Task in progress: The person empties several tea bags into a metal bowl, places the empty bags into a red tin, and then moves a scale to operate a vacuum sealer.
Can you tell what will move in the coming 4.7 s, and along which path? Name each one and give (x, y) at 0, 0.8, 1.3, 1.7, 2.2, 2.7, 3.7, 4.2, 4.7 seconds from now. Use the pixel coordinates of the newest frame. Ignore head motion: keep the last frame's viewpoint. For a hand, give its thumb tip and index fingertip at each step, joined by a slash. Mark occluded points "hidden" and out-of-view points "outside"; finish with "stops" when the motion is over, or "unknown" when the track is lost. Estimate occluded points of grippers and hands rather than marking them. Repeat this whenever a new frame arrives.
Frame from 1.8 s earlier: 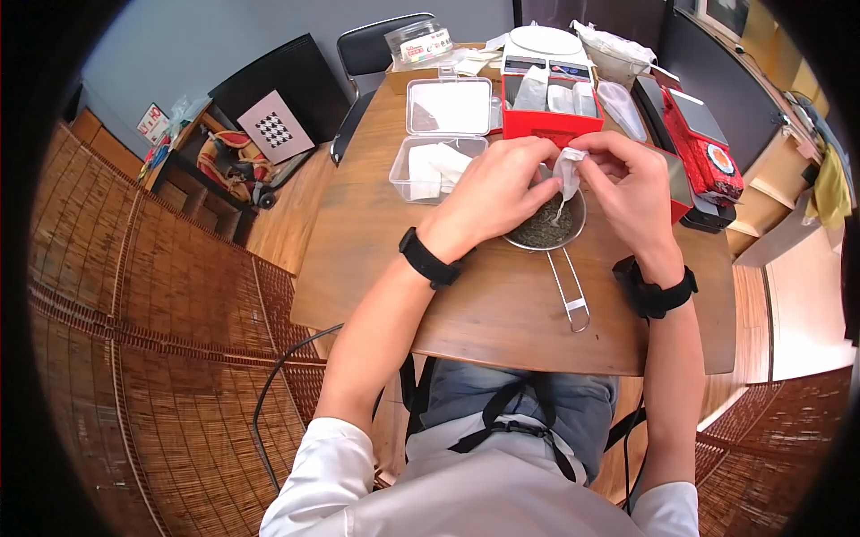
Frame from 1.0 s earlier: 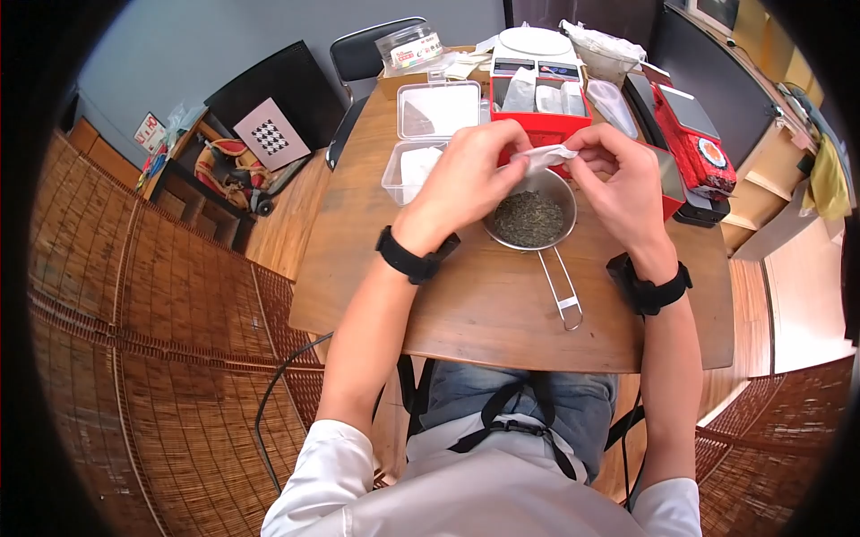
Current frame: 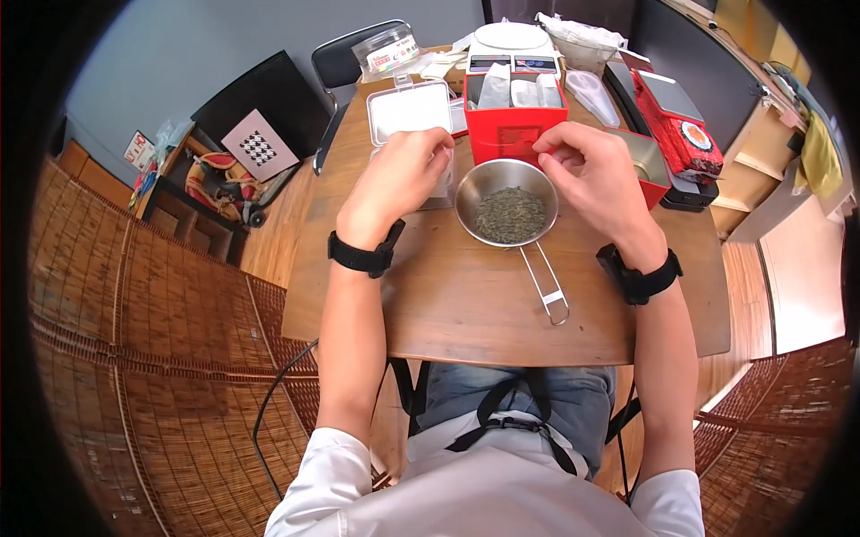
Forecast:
metal bowl with wire handle: (507, 203) (507, 203) (503, 206) (502, 217) (515, 235) (519, 219) stops
white tea bag: (445, 164) (415, 168) stops
white tea bag: (494, 87) (494, 87) (494, 87) (494, 87) (494, 87) (494, 87) (494, 87) (489, 69) (524, 142)
left hand: (446, 153)/(445, 144) (488, 281)/(502, 269) (529, 247)/(551, 257) (524, 265)/(544, 271) (533, 295)/(557, 297) (522, 276)/(554, 277) (406, 73)/(396, 68) (456, 82)/(457, 81) (533, 170)/(534, 140)
right hand: (548, 154)/(545, 148) (575, 216)/(574, 210) (592, 334)/(592, 325) (583, 328)/(584, 320) (555, 234)/(555, 225) (645, 219)/(645, 211) (514, 71)/(519, 63) (501, 46)/(507, 42) (538, 124)/(540, 117)

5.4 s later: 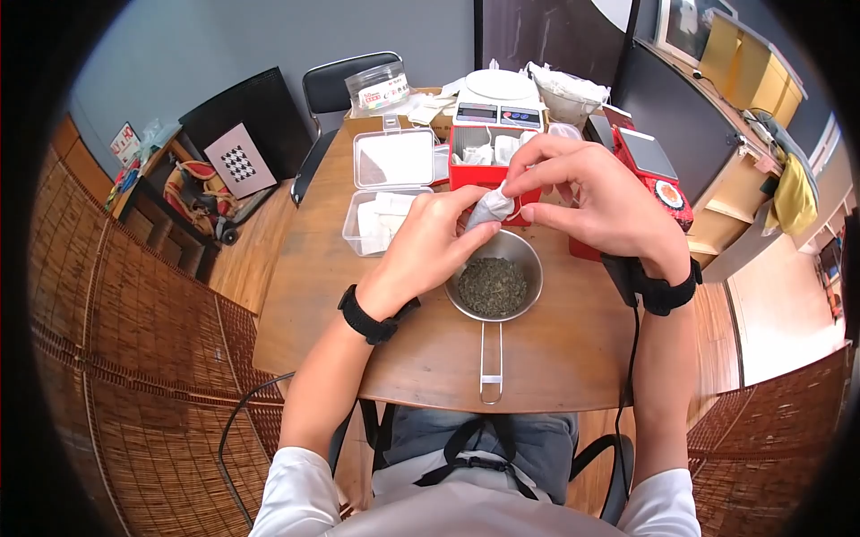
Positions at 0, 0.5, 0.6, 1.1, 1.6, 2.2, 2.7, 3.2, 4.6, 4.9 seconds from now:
white tea bag: (489, 209) (490, 200) (492, 197) (509, 227) (509, 253) (504, 241) (509, 225) (484, 242) (493, 246) (490, 250)
left hand: (495, 227)/(493, 202) (491, 222)/(486, 193) (489, 220)/(484, 192) (498, 212)/(505, 178) (508, 237)/(501, 227) (488, 216)/(484, 216) (510, 253)/(514, 197) (459, 245)/(462, 231) (486, 238)/(480, 223) (489, 237)/(481, 225)
right hand: (529, 215)/(509, 189) (539, 207)/(519, 187) (536, 197)/(526, 182) (521, 198)/(523, 188) (524, 223)/(530, 200) (521, 245)/(522, 218) (530, 218)/(528, 220) (532, 214)/(533, 224) (503, 241)/(503, 227) unknown

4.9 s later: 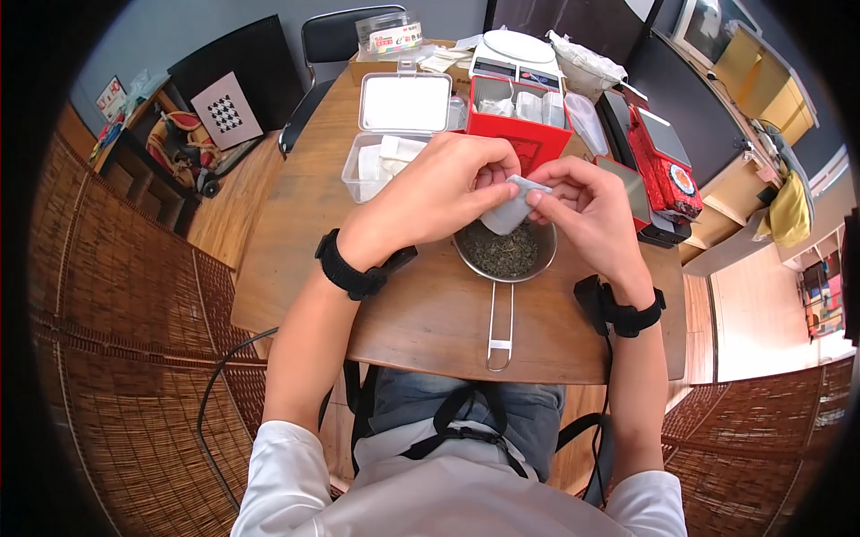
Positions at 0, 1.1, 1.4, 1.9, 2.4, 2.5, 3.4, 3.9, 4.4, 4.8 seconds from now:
white tea bag: (512, 205) (527, 215) (529, 209) (529, 223) (529, 210) stops
left hand: (515, 191)/(507, 176) (529, 194)/(529, 186) (523, 192)/(529, 182) (523, 209)/(522, 202) (521, 201)/(522, 191) (520, 195)/(520, 185) (509, 195)/(504, 185) (505, 189)/(504, 181) (509, 194)/(508, 184) (511, 193)/(511, 183)

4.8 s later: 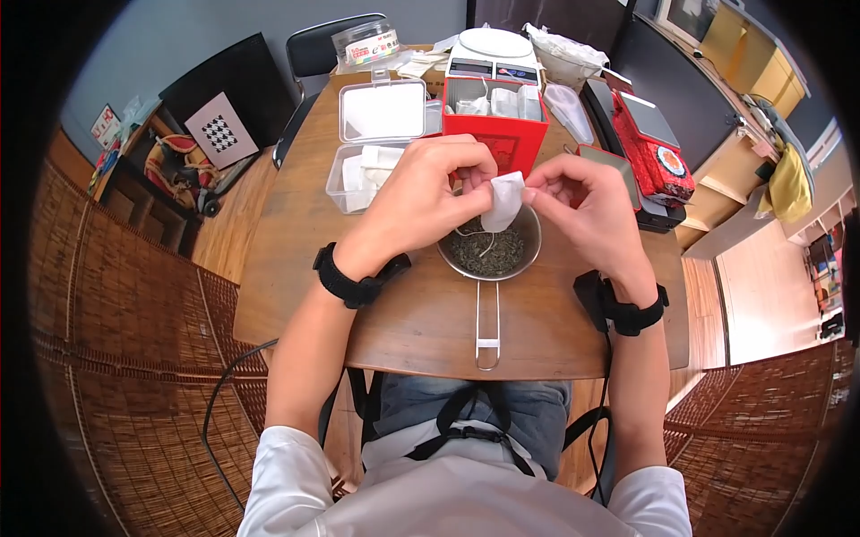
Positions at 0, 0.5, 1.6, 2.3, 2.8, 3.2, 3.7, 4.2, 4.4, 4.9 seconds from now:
white tea bag: (503, 201) (513, 197) (517, 166) (501, 184) (378, 115) (381, 128) (384, 145) (388, 162) stops
white tea bag: (504, 103) (504, 103) (504, 103) (504, 103) (504, 103) (504, 103) (508, 107) (507, 96) (499, 72) (505, 168)
left hand: (485, 192)/(485, 182) (488, 191)/(486, 180) (474, 175)/(474, 172) (489, 180)/(484, 168) (373, 119)/(373, 102) (492, 91)/(495, 90) (506, 102)/(499, 103) (502, 77)/(508, 65) (487, 47)/(498, 33) (499, 143)/(523, 114)
right hand: (525, 199)/(528, 189) (530, 193)/(530, 177) (535, 176)/(538, 162) (528, 176)/(532, 167) (542, 167)/(544, 160) (551, 165)/(552, 165) (562, 162)/(563, 166) (568, 161)/(568, 160) (571, 159)/(571, 158) (552, 165)/(544, 154)

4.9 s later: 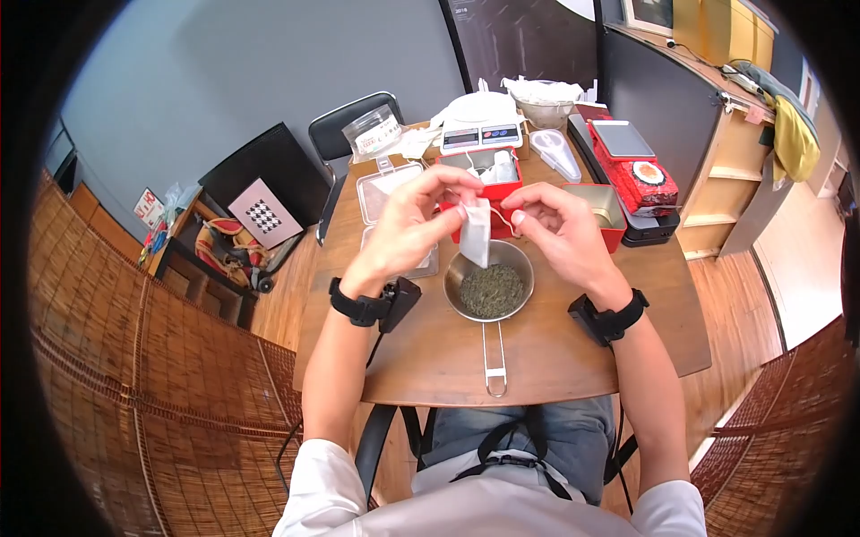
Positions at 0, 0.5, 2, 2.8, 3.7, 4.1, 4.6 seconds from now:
white tea bag: (474, 231) (485, 272) (486, 243) (469, 250) (478, 256) (475, 255) (466, 258)
left hand: (464, 214)/(477, 186) (474, 256)/(494, 221) (486, 270)/(489, 228) (455, 254)/(462, 246) (469, 261)/(469, 245) (469, 256)/(469, 243) (469, 252)/(468, 240)
right hand: (516, 217)/(509, 209) (504, 256)/(495, 253) (506, 234)/(497, 222) (511, 236)/(507, 229) (508, 252)/(481, 243) (505, 253)/(474, 243) (494, 261)/(470, 248)

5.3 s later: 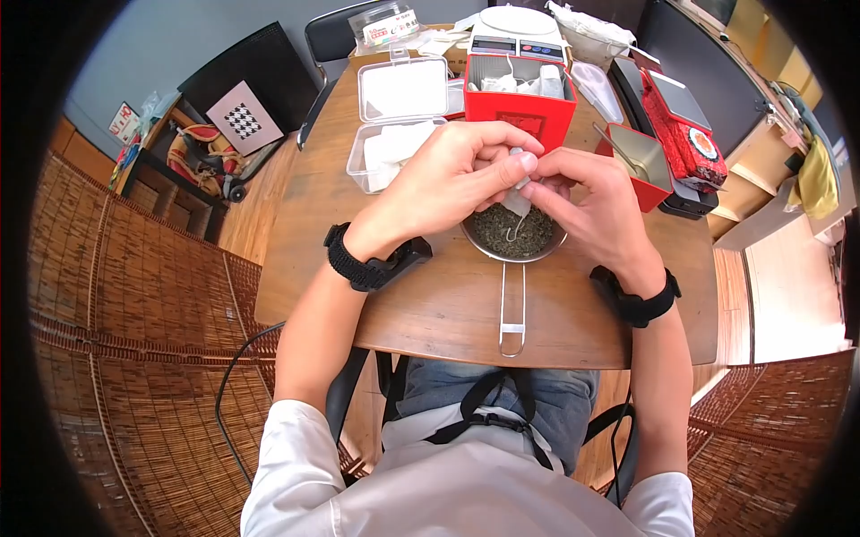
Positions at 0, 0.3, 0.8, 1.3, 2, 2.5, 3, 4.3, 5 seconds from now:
white tea bag: (519, 185) (522, 177) (524, 173) (518, 159) (539, 177) (541, 183) (530, 170) (531, 175) (540, 171)
left hand: (535, 169)/(541, 158) (530, 174)/(529, 141) (525, 145)/(530, 131) (510, 139)/(510, 128) (523, 169)/(526, 156) (527, 170)/(525, 161) (512, 154)/(508, 149) (517, 158)/(516, 153) (528, 172)/(523, 162)
right hand: (524, 190)/(529, 175) (534, 176)/(538, 166) (538, 173)/(542, 164) (545, 167)/(545, 158) (546, 163)/(548, 158) (543, 163)/(543, 158) (554, 157)/(556, 154) (556, 170)/(561, 163) (562, 167)/(566, 160)

